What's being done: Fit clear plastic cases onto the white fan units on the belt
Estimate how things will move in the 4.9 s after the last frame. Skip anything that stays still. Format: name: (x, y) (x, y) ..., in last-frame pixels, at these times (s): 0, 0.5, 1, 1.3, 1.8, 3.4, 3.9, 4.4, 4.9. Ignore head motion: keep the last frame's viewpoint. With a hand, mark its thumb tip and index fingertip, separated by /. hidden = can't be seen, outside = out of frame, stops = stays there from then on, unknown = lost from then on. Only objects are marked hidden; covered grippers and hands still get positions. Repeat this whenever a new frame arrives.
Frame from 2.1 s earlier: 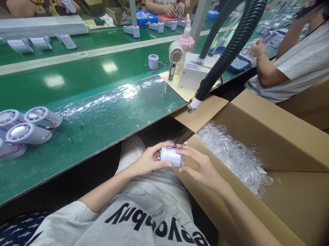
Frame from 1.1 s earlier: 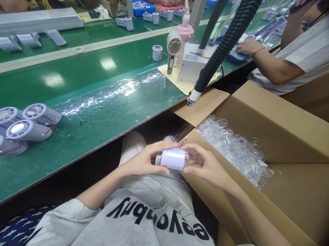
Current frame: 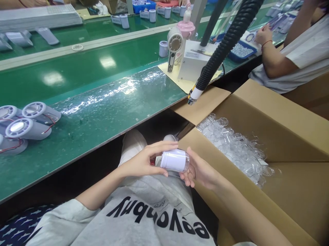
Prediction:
white fan unit: (173, 161) (172, 150) (185, 117) (179, 119) (175, 147) (97, 61) (107, 62) stops
clear plastic case: (179, 161) (178, 152) (187, 118) (182, 120) (178, 147) (97, 63) (108, 63) stops
white fan unit: (41, 113) (41, 113) (41, 113) (41, 113) (41, 113) (41, 113) (41, 113) (104, 118) (160, 149)
clear plastic case: hidden hidden hidden hidden hidden hidden hidden (203, 144) (175, 144)
left hand: (170, 179)/(180, 147) (170, 162)/(175, 137) (187, 118)/(189, 105) (182, 124)/(184, 110) (175, 157)/(178, 134) (104, 70)/(94, 60) (31, 129)/(38, 111) (94, 103)/(108, 110) (167, 143)/(168, 145)
right hand: (183, 145)/(174, 163) (189, 145)/(175, 147) (194, 122)/(192, 115) (189, 124)/(189, 114) (182, 163)/(183, 140) unknown

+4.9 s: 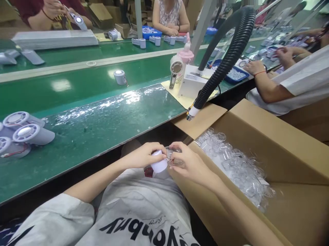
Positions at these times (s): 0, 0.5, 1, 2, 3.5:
white fan unit: (159, 161) (166, 160) (167, 159) (170, 166) (171, 170)
clear plastic case: (174, 156) (173, 161) (173, 161) (176, 167) (174, 171)
left hand: (166, 155)/(167, 158) (168, 174)/(173, 151) (167, 171)/(170, 146) (166, 183)/(176, 152) (165, 184)/(173, 152)
right hand: (172, 165)/(170, 164) (173, 155)/(180, 163) (174, 171)/(172, 156) (180, 160)/(177, 159) (175, 179)/(170, 160)

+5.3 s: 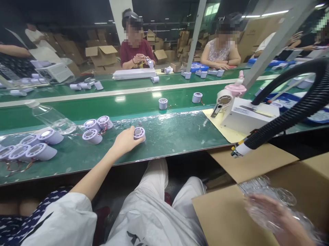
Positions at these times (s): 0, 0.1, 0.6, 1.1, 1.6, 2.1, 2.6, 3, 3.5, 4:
white fan unit: (139, 135) (149, 137) (204, 191) (210, 192) (209, 193) (211, 199) (212, 202) stops
clear plastic case: hidden (238, 208) (215, 185) (213, 197) (213, 198) (215, 204) (215, 206) (216, 208) (216, 208) (213, 204)
left hand: (144, 139)/(137, 135) (152, 143)/(147, 137) (207, 187)/(204, 190) (202, 211)/(212, 184) (203, 209)/(210, 178) (199, 218)/(216, 186) (198, 221)/(218, 188) (199, 223)/(220, 190) (199, 221)/(218, 191) (206, 212)/(213, 185)

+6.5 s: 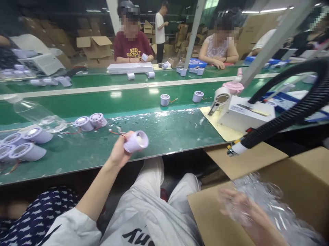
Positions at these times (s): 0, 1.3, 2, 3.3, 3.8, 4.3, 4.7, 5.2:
white fan unit: (136, 141) (207, 194) (208, 192) (213, 201) (211, 206) (209, 208) (208, 208) (211, 207)
clear plastic case: (234, 205) (209, 196) (211, 196) (216, 205) (216, 209) stops
left hand: (131, 133)/(135, 135) (203, 211)/(212, 183) (201, 208)/(209, 172) (205, 219)/(223, 188) (202, 228)/(225, 194) (201, 229)/(223, 197) (204, 227)/(219, 197) (204, 228)/(219, 190)
right hand: (242, 203)/(225, 202) (222, 194)/(225, 207) (213, 211)/(215, 188) (223, 219)/(223, 196) (229, 216)/(221, 201) (230, 203)/(214, 210) (228, 197)/(206, 218) (218, 233)/(220, 197)

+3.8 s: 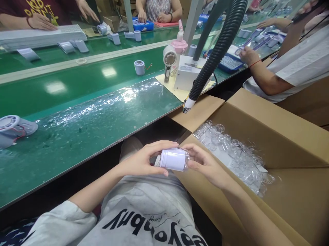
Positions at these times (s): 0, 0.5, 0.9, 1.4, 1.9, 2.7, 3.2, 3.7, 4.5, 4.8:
white fan unit: (173, 159) (173, 161) (173, 161) (175, 160) (169, 164) (105, 75) (117, 74) stops
clear plastic case: (179, 160) (179, 163) (179, 163) (179, 162) (171, 165) (105, 76) (117, 76) stops
white fan unit: (17, 125) (17, 125) (17, 125) (17, 125) (17, 125) (17, 125) (13, 128) (103, 125) (161, 148) (165, 149)
clear plastic case: hidden hidden hidden hidden hidden hidden hidden (197, 146) (173, 151) (173, 150)
left hand: (169, 179)/(181, 145) (168, 180)/(179, 148) (170, 177)/(178, 150) (170, 178)/(177, 144) (167, 164)/(169, 150) (104, 79)/(93, 73) (16, 126)/(15, 118) (100, 114)/(110, 119) (167, 160)/(168, 138) (167, 165)/(170, 141)
right hand: (185, 160)/(181, 152) (185, 150)/(178, 161) (185, 146)/(174, 170) (181, 175)/(178, 150) (180, 164)/(174, 151) (211, 136)/(207, 140) unknown

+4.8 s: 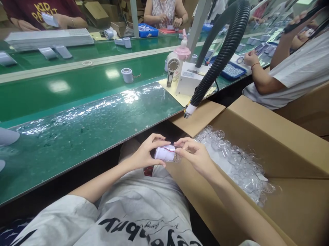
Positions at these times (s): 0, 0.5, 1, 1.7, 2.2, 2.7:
white fan unit: (165, 153) (167, 155) (169, 162) (171, 165) (170, 166) (169, 161)
clear plastic case: (173, 154) (173, 156) (176, 162) (177, 166) (177, 167) (174, 162)
left hand: (167, 169)/(171, 145) (168, 163)/(170, 143) (166, 180)/(175, 149) (165, 183)/(177, 151) (164, 185)/(177, 154) (168, 173)/(173, 150)
right hand: (176, 149)/(183, 158) (173, 166)/(171, 151) (176, 174)/(176, 155) (181, 161)/(177, 160) (180, 150)/(170, 170) (184, 167)/(174, 150)

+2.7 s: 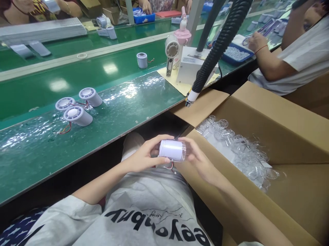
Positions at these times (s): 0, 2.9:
white fan unit: (171, 150) (124, 55)
clear plastic case: (176, 151) (125, 58)
white fan unit: (90, 97) (131, 106)
left hand: (170, 162)/(174, 139) (137, 104)/(138, 108)
right hand: (186, 155)/(176, 140) (243, 149)/(224, 151)

